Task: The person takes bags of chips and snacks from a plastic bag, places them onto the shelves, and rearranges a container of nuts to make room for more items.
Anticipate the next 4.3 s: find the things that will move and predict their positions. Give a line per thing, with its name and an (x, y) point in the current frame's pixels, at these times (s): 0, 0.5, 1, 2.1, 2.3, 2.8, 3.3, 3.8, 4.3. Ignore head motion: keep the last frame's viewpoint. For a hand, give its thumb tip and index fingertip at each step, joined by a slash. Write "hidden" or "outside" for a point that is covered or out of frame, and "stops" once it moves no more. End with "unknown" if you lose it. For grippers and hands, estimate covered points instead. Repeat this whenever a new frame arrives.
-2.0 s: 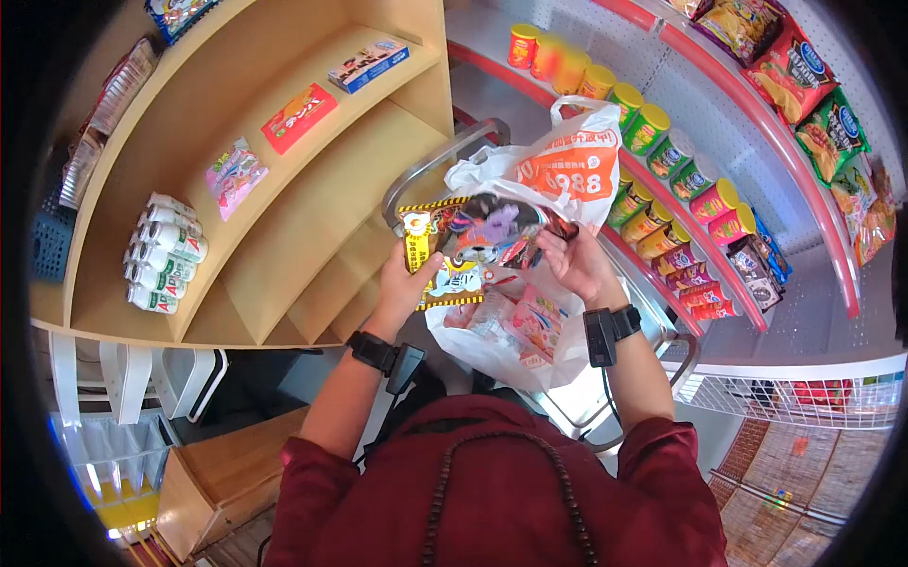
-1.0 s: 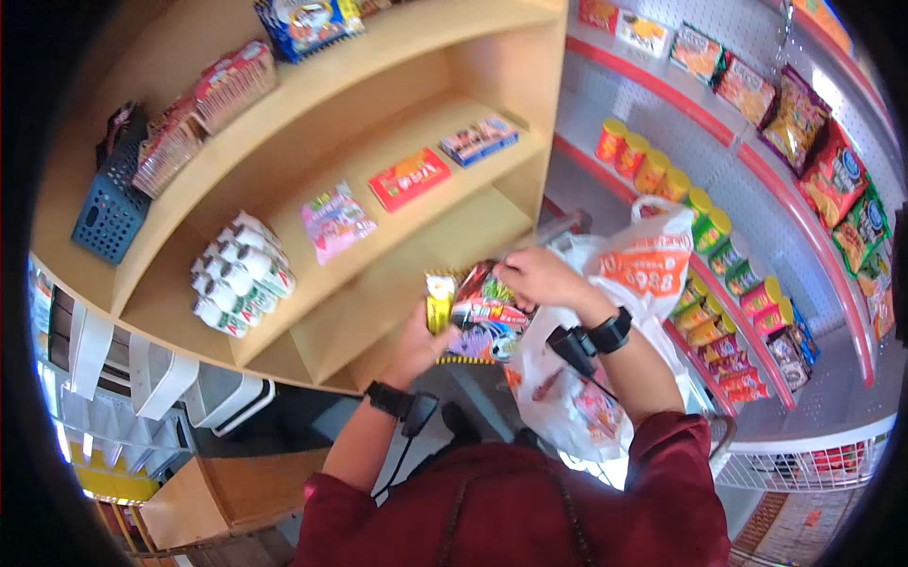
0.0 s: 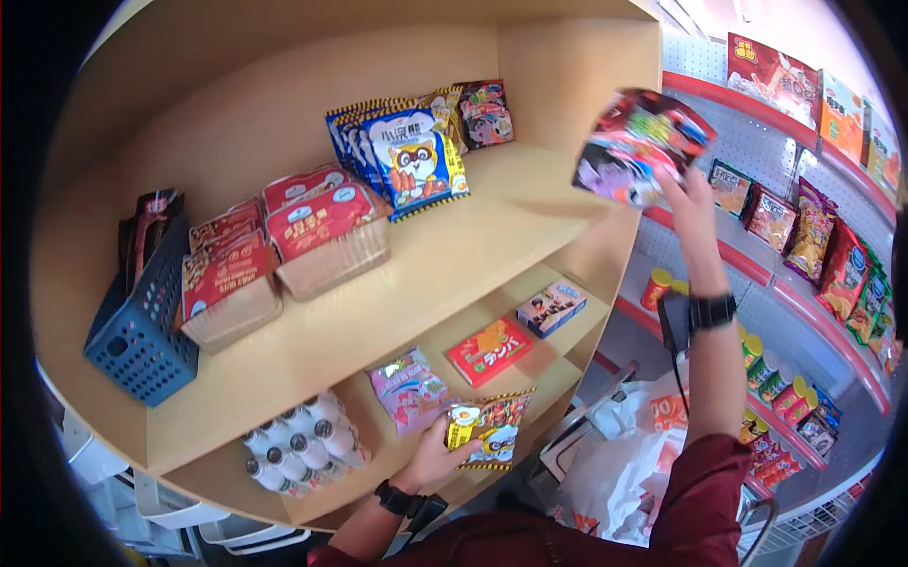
dark red and purple cartoon snack packet: (641, 147) (510, 105) (491, 115) stops
yellow-brown raccoon snack packet: (490, 428) (471, 383) (482, 390) (500, 417) (518, 410) (518, 413) (556, 380) (551, 111) (457, 109)
left hand: (478, 442)/(466, 414) (469, 392)/(456, 370) (464, 381)/(451, 357) (493, 431)/(481, 400) (492, 441)/(480, 408) (503, 418)/(494, 369) (516, 428)/(509, 397) (478, 395)/(481, 382) (444, 372)/(449, 364)
right hand: (659, 170)/(656, 157) (522, 103)/(524, 99) (504, 113)/(511, 107) (517, 386)/(514, 366) (544, 388)/(547, 371) (543, 429)/(537, 403) (582, 393)/(576, 362) (569, 122)/(571, 108) (472, 117)/(470, 109)

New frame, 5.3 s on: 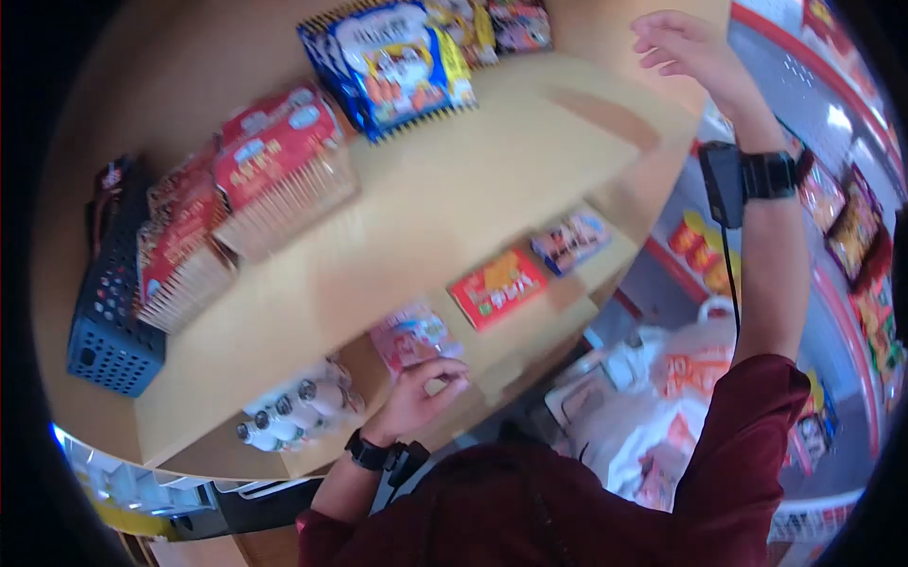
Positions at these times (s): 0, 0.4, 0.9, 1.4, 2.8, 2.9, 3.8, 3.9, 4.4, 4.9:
white chip bag with red edges: hidden hidden hidden (634, 438) (683, 437) (705, 411) (640, 414) (642, 411) (632, 423) (634, 423)
white plastic bag of snacks: (638, 444) (638, 444) (653, 465) (648, 455) (670, 492) stops
left hand: (464, 384)/(466, 373) (527, 447)/(529, 438) (637, 481)/(640, 469) (610, 468)/(596, 458) (665, 437)/(651, 406) (667, 440)/(650, 408) (628, 435)/(623, 409) (627, 429)/(619, 406) (612, 414)/(613, 399) (616, 419)/(617, 402)
right hand: (641, 38)/(631, 40) (733, 356)/(728, 353) (675, 442)/(681, 422) (671, 426)/(673, 413) (693, 461)/(696, 417) (705, 448)/(714, 406) (662, 438)/(670, 400) (663, 441)/(668, 404) (655, 453)/(661, 414) (659, 453)/(661, 414)

